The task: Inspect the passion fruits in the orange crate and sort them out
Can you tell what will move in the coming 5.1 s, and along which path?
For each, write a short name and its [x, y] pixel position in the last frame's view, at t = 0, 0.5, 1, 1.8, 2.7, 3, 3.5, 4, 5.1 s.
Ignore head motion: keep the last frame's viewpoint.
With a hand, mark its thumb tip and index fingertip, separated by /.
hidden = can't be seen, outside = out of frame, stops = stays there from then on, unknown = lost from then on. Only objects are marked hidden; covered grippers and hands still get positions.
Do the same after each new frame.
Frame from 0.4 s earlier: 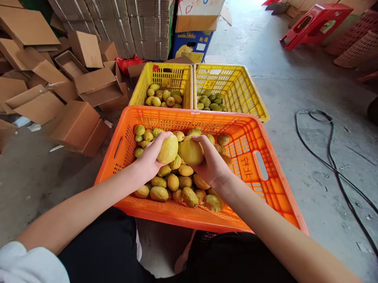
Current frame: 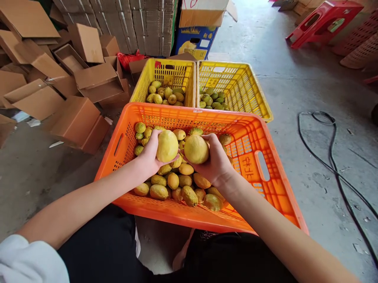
yellow passion fruit: [167, 146] [171, 144] [177, 139] [166, 133] [160, 146] [162, 149] stops
yellow passion fruit: [196, 149] [195, 146] [197, 147] [194, 131] [196, 149] [192, 149] [192, 152] [192, 152] [191, 155]
left hand: [163, 129]/[171, 134] [178, 125]/[175, 127] [174, 118]/[174, 123] [169, 119]/[165, 122] [156, 136]/[160, 136] [160, 135]/[166, 139] [159, 137]/[164, 138] [155, 136]/[166, 138] [163, 138]/[163, 142]
right hand: [198, 134]/[194, 137] [191, 132]/[192, 132] [196, 133]/[195, 136] [195, 117]/[195, 121] [204, 139]/[196, 141] [195, 140]/[193, 142] [194, 142]/[192, 143] [198, 140]/[190, 144] [194, 144]/[190, 146]

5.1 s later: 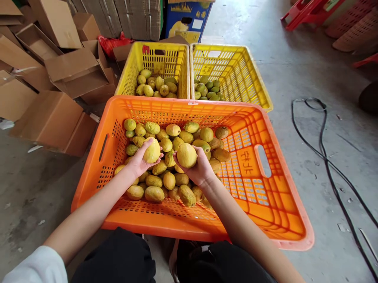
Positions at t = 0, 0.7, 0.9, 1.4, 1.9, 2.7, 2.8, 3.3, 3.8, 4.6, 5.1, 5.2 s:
yellow passion fruit: [152, 151] [154, 150] [154, 152] [154, 150] [155, 154] [153, 153] [153, 152] [151, 150] [159, 153] [158, 156] stops
left hand: [154, 137]/[155, 142] [151, 136]/[159, 139] [154, 138]/[158, 141] [147, 138]/[156, 138] [157, 141]/[160, 143] [149, 137]/[159, 141] [152, 137]/[160, 141] [150, 135]/[152, 139] [154, 141]/[166, 143] [160, 143]/[161, 144] [163, 148]/[163, 147] [164, 149]/[162, 146]

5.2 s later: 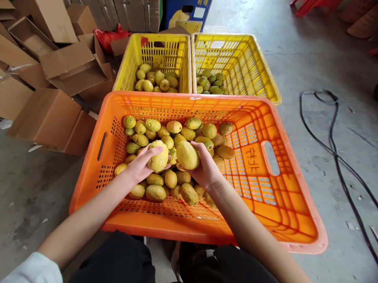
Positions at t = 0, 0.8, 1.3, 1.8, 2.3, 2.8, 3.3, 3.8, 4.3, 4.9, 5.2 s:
yellow passion fruit: [158, 156] [157, 156] [155, 154] [154, 153] [153, 154] [155, 153] [152, 152] stops
yellow passion fruit: [187, 156] [190, 156] [190, 157] [189, 155] [193, 155] [191, 153] [191, 154] [193, 153] [192, 152] [196, 153] [193, 151]
left hand: [164, 147]/[162, 145] [164, 148]/[163, 146] [155, 141]/[164, 144] [158, 144]/[160, 141] [152, 139]/[164, 141] [158, 144]/[159, 141] [152, 138]/[158, 139] [153, 140]/[156, 139] [148, 137]/[162, 138] [146, 134]/[157, 137] [151, 137]/[155, 137]
right hand: [188, 141]/[184, 144] [190, 139]/[185, 144] [191, 141]/[184, 145] [187, 140]/[187, 143] [193, 140]/[186, 143] [193, 135]/[190, 139] [192, 137]/[184, 140] [195, 133]/[189, 140] [194, 137]/[192, 139] [199, 138]/[189, 139] [197, 136]/[191, 140]

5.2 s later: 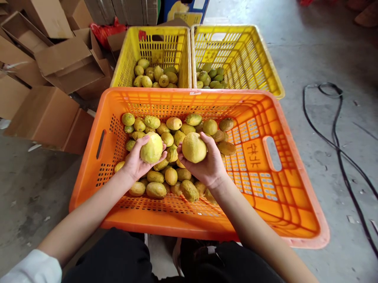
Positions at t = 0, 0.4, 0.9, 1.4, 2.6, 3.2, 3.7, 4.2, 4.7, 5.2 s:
yellow passion fruit: [151, 148] [157, 149] [155, 151] [159, 151] [159, 152] [151, 148] [146, 147] [150, 149] [153, 148] [153, 150]
yellow passion fruit: [194, 148] [191, 149] [191, 150] [195, 151] [189, 152] [187, 153] [188, 148] [187, 149] [189, 149] [188, 153]
left hand: [150, 134]/[154, 134] [149, 136]/[164, 134] [157, 139]/[160, 140] [154, 138]/[164, 137] [153, 139]/[164, 139] [149, 131]/[159, 138] [140, 134]/[156, 136] [145, 133]/[157, 136] [152, 136]/[155, 135] [149, 139]/[160, 138]
right hand: [197, 132]/[192, 136] [194, 138]/[185, 137] [194, 136]/[190, 137] [196, 138]/[190, 139] [188, 142]/[182, 138] [188, 134]/[185, 140] [192, 133]/[188, 138] [192, 135]/[183, 138] [187, 135]/[186, 137] [187, 136]/[186, 139]

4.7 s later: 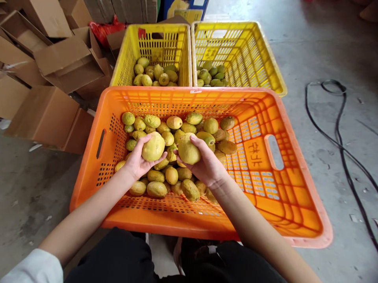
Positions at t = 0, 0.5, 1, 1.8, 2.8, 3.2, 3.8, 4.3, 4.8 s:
left hand: [152, 135]/[155, 134] [149, 138]/[160, 137] [148, 138]/[158, 137] [151, 134]/[157, 135] [160, 142]/[161, 139] [150, 133]/[158, 133] [156, 137]/[162, 139] stops
right hand: [187, 134]/[186, 136] [188, 135]/[186, 138] [192, 131]/[188, 137] [196, 133]/[192, 137] [183, 139]/[183, 140] [189, 139]/[184, 140] [193, 134]/[190, 139] [190, 137]/[187, 138] [193, 137]/[189, 139]

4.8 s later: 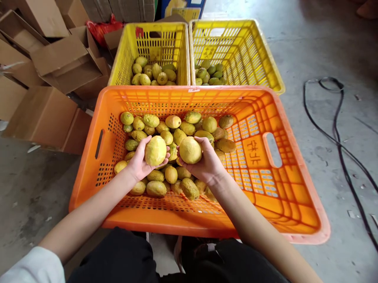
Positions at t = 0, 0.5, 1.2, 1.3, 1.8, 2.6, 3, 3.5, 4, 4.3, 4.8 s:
right hand: [192, 136]/[188, 138] [184, 137]/[186, 136] [188, 138]/[183, 139] [189, 138]/[184, 139] [186, 137]/[185, 137] [189, 143]/[182, 138] [187, 143]/[184, 138] [188, 133]/[187, 137] [193, 134]/[189, 136] [189, 137]/[184, 138] [190, 137]/[186, 137]

